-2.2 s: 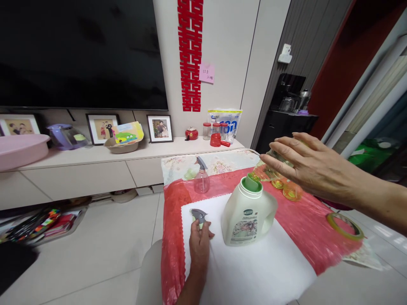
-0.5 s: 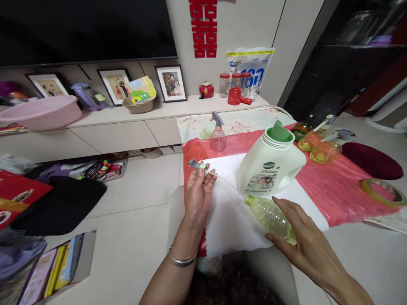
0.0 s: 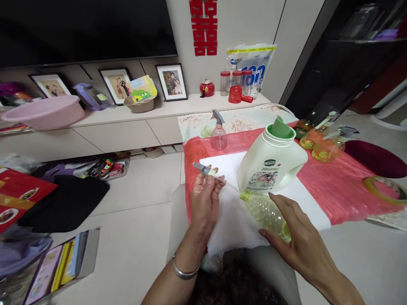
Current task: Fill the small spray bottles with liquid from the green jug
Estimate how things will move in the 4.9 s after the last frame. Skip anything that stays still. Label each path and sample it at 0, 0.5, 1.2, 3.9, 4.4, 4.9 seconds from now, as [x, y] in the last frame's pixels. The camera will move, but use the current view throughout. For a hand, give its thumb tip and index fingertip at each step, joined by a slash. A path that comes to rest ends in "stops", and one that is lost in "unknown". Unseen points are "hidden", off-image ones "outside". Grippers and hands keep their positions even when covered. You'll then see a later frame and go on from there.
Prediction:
ribbed yellow spray bottle: [267, 214] [261, 214] [260, 212] [237, 140] stops
gray spray head with tube: [205, 170] [224, 184] [218, 183] [240, 118] stops
smooth yellow spray bottle: [326, 150] [326, 150] [326, 150] [330, 145] [352, 179] [315, 259]
gray spray head with tube: [347, 132] [347, 132] [347, 132] [341, 137] [363, 162] [319, 228]
left hand: [213, 174]/[210, 168] [234, 192]/[233, 182] [228, 189]/[226, 182] [233, 147]/[230, 137] [239, 179]/[237, 173] [317, 245]/[314, 228]
right hand: [264, 226]/[270, 196] [259, 222]/[264, 195] [264, 233]/[282, 205] [326, 143]/[338, 141] [333, 189]/[333, 166] [289, 269]/[266, 221]

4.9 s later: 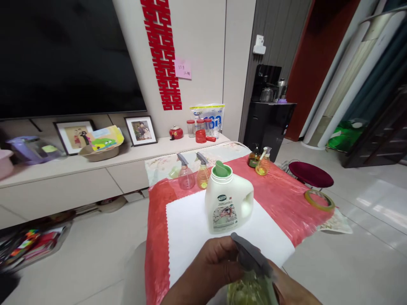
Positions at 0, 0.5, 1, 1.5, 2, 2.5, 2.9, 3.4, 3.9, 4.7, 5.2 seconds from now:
smooth yellow spray bottle: [249, 290] [231, 286] [245, 261] [259, 171] [243, 163] [241, 159] [241, 156] [239, 151] [239, 146] [238, 145] [268, 200]
gray spray head with tube: [252, 254] [225, 248] [142, 221] [171, 211] [178, 211] [177, 211] [176, 211] [175, 211] [176, 211] [176, 211] [171, 213]
left hand: [254, 274]/[257, 255] [236, 266]/[236, 247] [162, 221]/[157, 212] [178, 210]/[177, 210] [183, 212]/[184, 212] [183, 212]/[184, 212] [183, 212]/[184, 212] [183, 213]/[184, 212] [183, 213]/[184, 212] [183, 213]/[185, 212] [179, 212]/[180, 214]
right hand: outside/[231, 263] outside/[227, 240] [245, 276]/[244, 231] [256, 182]/[255, 154] [248, 164]/[234, 148] [254, 156]/[230, 150] [253, 155]/[227, 150] [249, 151]/[224, 149] [240, 151]/[222, 149] [239, 152]/[219, 153] [263, 216]/[255, 175]

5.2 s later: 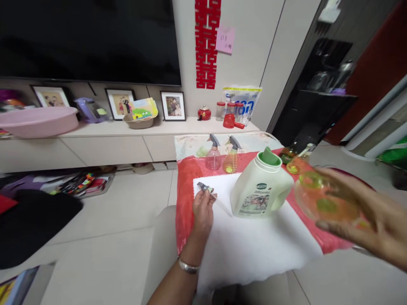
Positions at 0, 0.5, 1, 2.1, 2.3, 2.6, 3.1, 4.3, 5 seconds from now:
smooth yellow spray bottle: [326, 202] [267, 247] [253, 236] [256, 254] [255, 255] [257, 247] [248, 244] [246, 239] [250, 244]
gray spray head with tube: [205, 188] [204, 189] [219, 203] [224, 209] [223, 212] [219, 210] [214, 204] stops
left hand: [209, 188]/[208, 191] [206, 188]/[206, 189] [228, 209]/[224, 204] [230, 222]/[235, 212] [232, 225]/[233, 213] [230, 222]/[230, 214] [222, 217]/[222, 207] [219, 215]/[217, 208] [221, 217]/[221, 208]
right hand: [317, 216]/[313, 171] [265, 258]/[267, 222] [250, 249]/[255, 215] [264, 245]/[251, 216] [267, 233]/[247, 220] [283, 246]/[266, 220] [265, 249]/[256, 222] [258, 256]/[260, 224] [268, 242]/[246, 235]

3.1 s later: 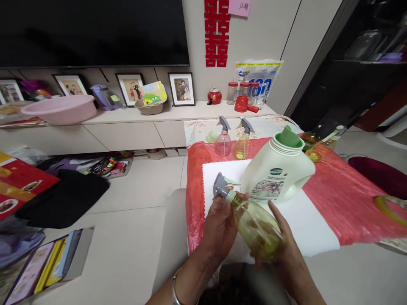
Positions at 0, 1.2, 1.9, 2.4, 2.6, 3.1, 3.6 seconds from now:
smooth yellow spray bottle: [258, 229] [256, 224] [259, 229] [260, 224] [261, 224] [251, 223] [252, 232]
right hand: [276, 235]/[267, 208] [268, 241]/[271, 210] [280, 228]/[255, 220] [263, 242]/[272, 213] [274, 236]/[262, 217] [267, 231]/[261, 215] [267, 221]/[239, 226]

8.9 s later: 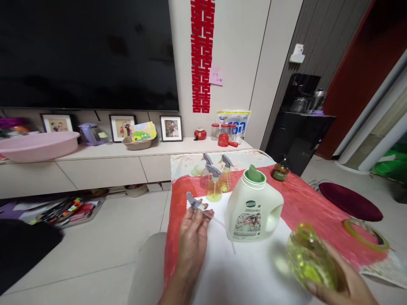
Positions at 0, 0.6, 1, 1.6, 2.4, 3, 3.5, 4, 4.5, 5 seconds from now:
ribbed yellow spray bottle: hidden [288, 175] [280, 170] [277, 169] [274, 165] [276, 154] [278, 164] [303, 244] [270, 272] [254, 269]
gray spray head with tube: [197, 205] [212, 217] [211, 217] [212, 216] [211, 216] [211, 217] [208, 216] [196, 215] [198, 220] [213, 234]
left hand: [201, 208]/[200, 205] [218, 221]/[217, 220] [217, 222]/[217, 219] [217, 221]/[217, 219] [216, 220]/[216, 218] [217, 222]/[217, 219] [213, 221]/[214, 217] [201, 216]/[200, 212] [206, 223]/[205, 218] [224, 244]/[224, 233]

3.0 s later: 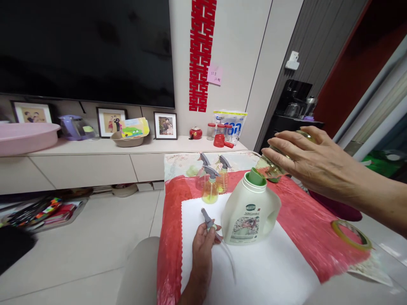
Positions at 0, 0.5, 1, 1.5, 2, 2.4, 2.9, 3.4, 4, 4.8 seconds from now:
ribbed yellow spray bottle: [280, 158] [279, 168] [303, 249] [270, 277] [255, 275] [254, 278] [255, 281] [249, 267] [247, 269] [248, 271]
gray spray head with tube: [208, 220] [206, 220] [193, 219] [196, 225] [212, 239] [214, 238] [213, 240] [205, 234] [204, 235] [202, 237]
left hand: [215, 226]/[214, 222] [211, 225]/[211, 220] [198, 219]/[197, 216] [205, 228]/[203, 222] [224, 251]/[224, 238] [224, 253]/[227, 242] [225, 256]/[225, 241] [217, 247]/[218, 237] [216, 249]/[216, 238] [213, 248]/[213, 238]
right hand: [287, 159]/[266, 154] [294, 171]/[273, 155] [304, 269]/[291, 217] [270, 296]/[268, 249] [255, 295]/[254, 247] [254, 294]/[251, 247] [272, 254]/[254, 249] [266, 286]/[261, 250] [271, 269]/[258, 245] [272, 271]/[252, 270]

